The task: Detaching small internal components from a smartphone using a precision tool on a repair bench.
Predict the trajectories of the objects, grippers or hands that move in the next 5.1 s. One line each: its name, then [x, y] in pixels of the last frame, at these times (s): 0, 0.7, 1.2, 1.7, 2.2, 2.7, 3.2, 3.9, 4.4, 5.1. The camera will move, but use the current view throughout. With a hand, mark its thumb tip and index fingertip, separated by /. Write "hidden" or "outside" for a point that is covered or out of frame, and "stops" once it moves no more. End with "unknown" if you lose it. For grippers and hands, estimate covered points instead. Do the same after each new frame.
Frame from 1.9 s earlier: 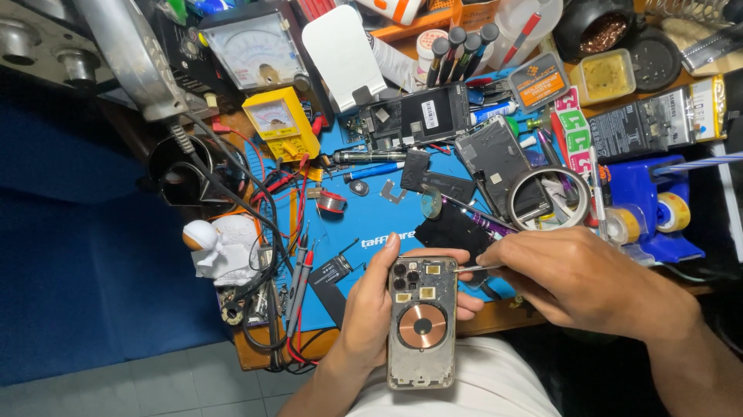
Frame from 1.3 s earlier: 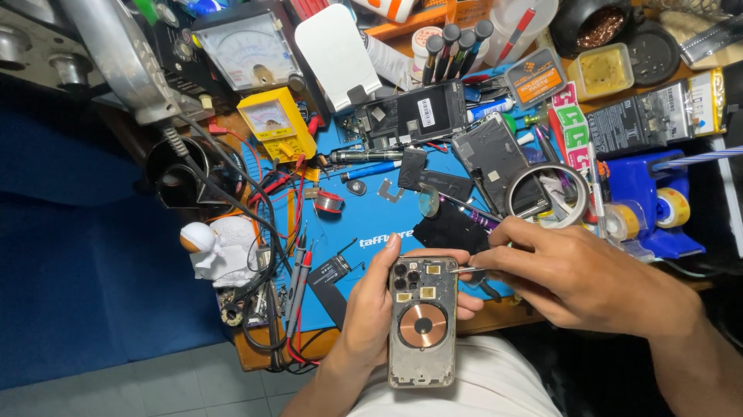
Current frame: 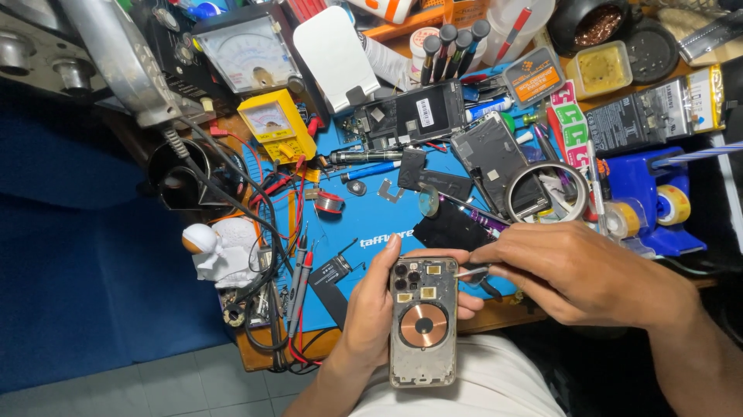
smartphone with exposed copper charging coil: [423, 322] [394, 320] [427, 310] [417, 276] [419, 277] [419, 284] [418, 286] [416, 286] [421, 290] [427, 292]
thin metal precision knife with red grip: [483, 271] [533, 216] [528, 251] [505, 316] [499, 312] [505, 321] [496, 324] [501, 330] [504, 326] [506, 321]
left hand: [397, 238]/[469, 260] [365, 337]/[417, 233] [420, 416]/[428, 220] [313, 239]/[399, 192] [337, 236]/[407, 192] [344, 235]/[413, 200] [342, 245]/[413, 209] [345, 244]/[407, 211] [350, 244]/[414, 212] [355, 247]/[422, 216]
right hand: [496, 279]/[468, 262] [533, 222]/[525, 198] [532, 267]/[536, 232] [467, 287]/[463, 266] [467, 279]/[459, 262] [469, 290]/[462, 274] [458, 291]/[455, 277] [468, 298]/[459, 290] [473, 300]/[464, 291] [466, 293]/[462, 283]

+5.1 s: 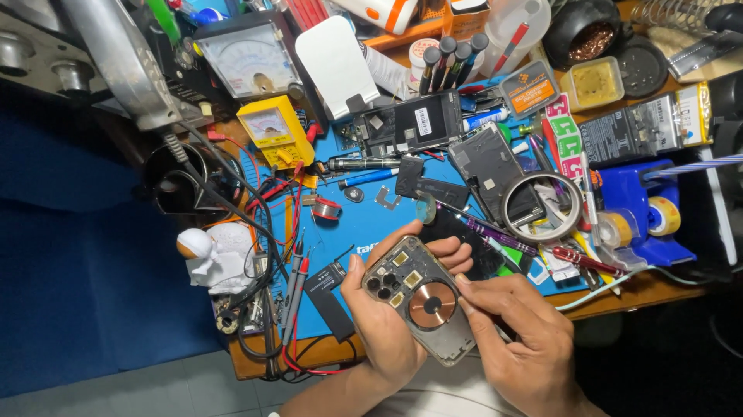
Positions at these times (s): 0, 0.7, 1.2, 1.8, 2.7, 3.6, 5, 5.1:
thin metal precision knife with red grip: [504, 331] [504, 331] [503, 331] [508, 328] [505, 323] [506, 325] [508, 319] [509, 314]
left hand: [355, 255]/[421, 225] [353, 254]/[424, 226] [353, 250]/[418, 221] [365, 250]/[434, 227] [373, 252]/[442, 233] [371, 255]/[436, 232] [369, 250]/[436, 233] [370, 241]/[438, 228]
right hand: [464, 302]/[460, 293] [468, 304]/[463, 293] [468, 302]/[464, 296] [469, 298]/[466, 294] [467, 292]/[465, 285] [468, 293]/[464, 292] [470, 294]/[461, 274] [476, 293]/[465, 270]

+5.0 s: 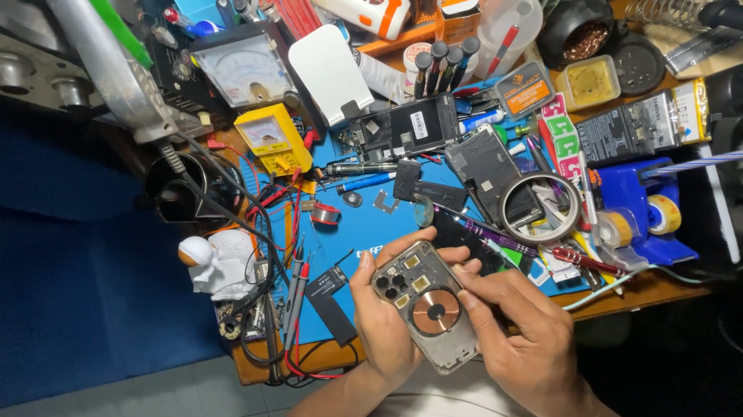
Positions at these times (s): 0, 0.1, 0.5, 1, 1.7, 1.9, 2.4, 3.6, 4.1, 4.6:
smartphone with exposed copper charging coil: [432, 308] [430, 307] [428, 314] [430, 320] [432, 322] [433, 321] [435, 325] [431, 317] [412, 311] [403, 308]
thin metal precision knife with red grip: [505, 321] [506, 315] [486, 265] [471, 264] [458, 262] [462, 259] [512, 266] hidden hidden hidden
left hand: [365, 253]/[433, 234] [366, 244]/[434, 229] [373, 241]/[444, 232] [381, 240]/[456, 243] [388, 241]/[463, 248] [391, 240]/[464, 247] [400, 237]/[470, 254] [394, 234]/[462, 241] [369, 234]/[433, 233] [352, 231]/[420, 228]
right hand: [467, 296]/[457, 276] [473, 295]/[461, 272] [495, 280]/[491, 258] [489, 276]/[477, 258] [505, 275]/[471, 258] [521, 271]/[474, 253] [484, 280]/[479, 237] [497, 263]/[488, 251] [467, 282]/[462, 278] [463, 292]/[460, 287]

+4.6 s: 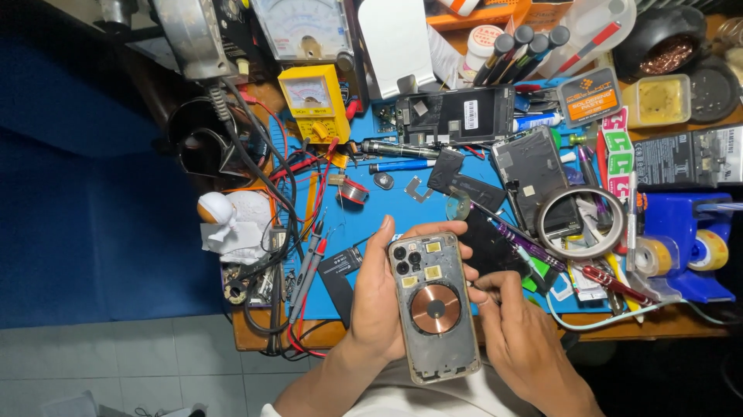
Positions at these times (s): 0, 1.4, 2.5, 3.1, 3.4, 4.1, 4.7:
smartphone with exposed copper charging coil: [434, 307] [427, 272] [416, 256] [418, 253] [421, 257] [429, 268] [422, 274]
thin metal precision knife with red grip: hidden [510, 323] [531, 293] [571, 355] [570, 346] [534, 338] [529, 332]
left hand: [391, 219]/[465, 227] [368, 214]/[429, 185] [338, 218]/[436, 183] [340, 216]/[436, 180] [340, 220]/[438, 186] [345, 242]/[443, 192] [337, 252]/[441, 196]
right hand: [485, 297]/[481, 291] [508, 306]/[481, 285] [519, 304]/[511, 255] [543, 332]/[558, 318] [520, 315]/[535, 311] [488, 303]/[512, 311] [485, 306]/[508, 309]

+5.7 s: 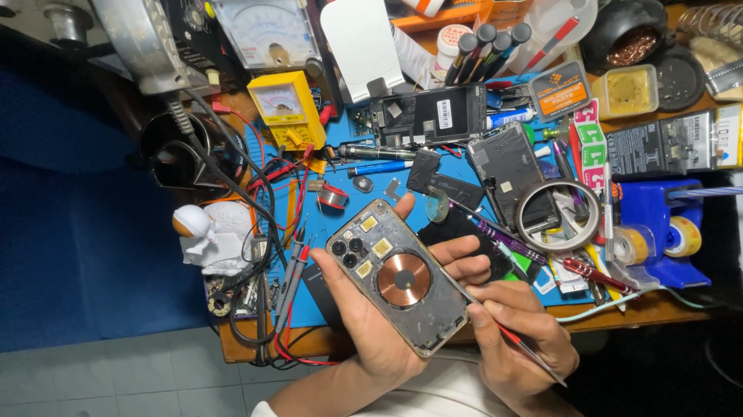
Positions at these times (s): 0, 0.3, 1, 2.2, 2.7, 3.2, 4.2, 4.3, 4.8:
smartphone with exposed copper charging coil: [401, 277] [403, 279] [402, 284] [408, 278] [414, 287] [418, 289] [421, 294] [422, 294] [423, 300]
left hand: [314, 257]/[409, 198] [316, 264]/[414, 200] [315, 276]/[417, 210] [327, 253]/[424, 204] [334, 269]/[434, 216] [341, 242]/[409, 196] [343, 247]/[410, 206] [344, 248]/[410, 206] [349, 253]/[417, 215]

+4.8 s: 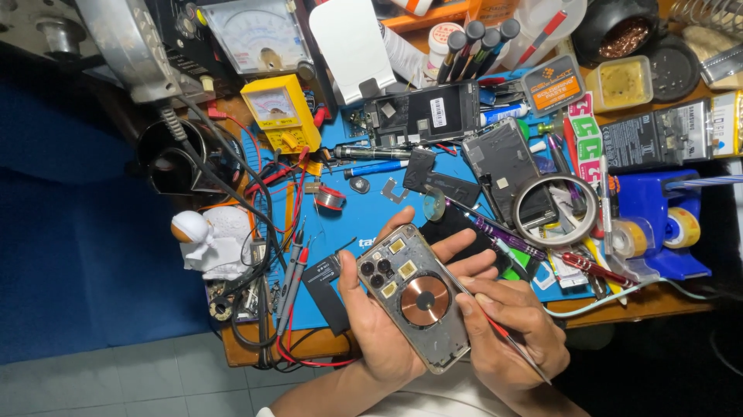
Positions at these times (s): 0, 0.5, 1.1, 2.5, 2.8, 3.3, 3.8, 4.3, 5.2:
smartphone with exposed copper charging coil: [420, 298] [416, 291] [422, 300] [427, 305] [426, 304] [426, 304] [417, 296] [422, 299] [428, 311]
left hand: [345, 253]/[412, 214] [339, 245]/[405, 204] [350, 251]/[418, 213] [357, 257]/[427, 218] [357, 252]/[426, 216] [353, 259]/[420, 218] [338, 261]/[397, 212] [347, 268]/[402, 221] [362, 276]/[430, 230]

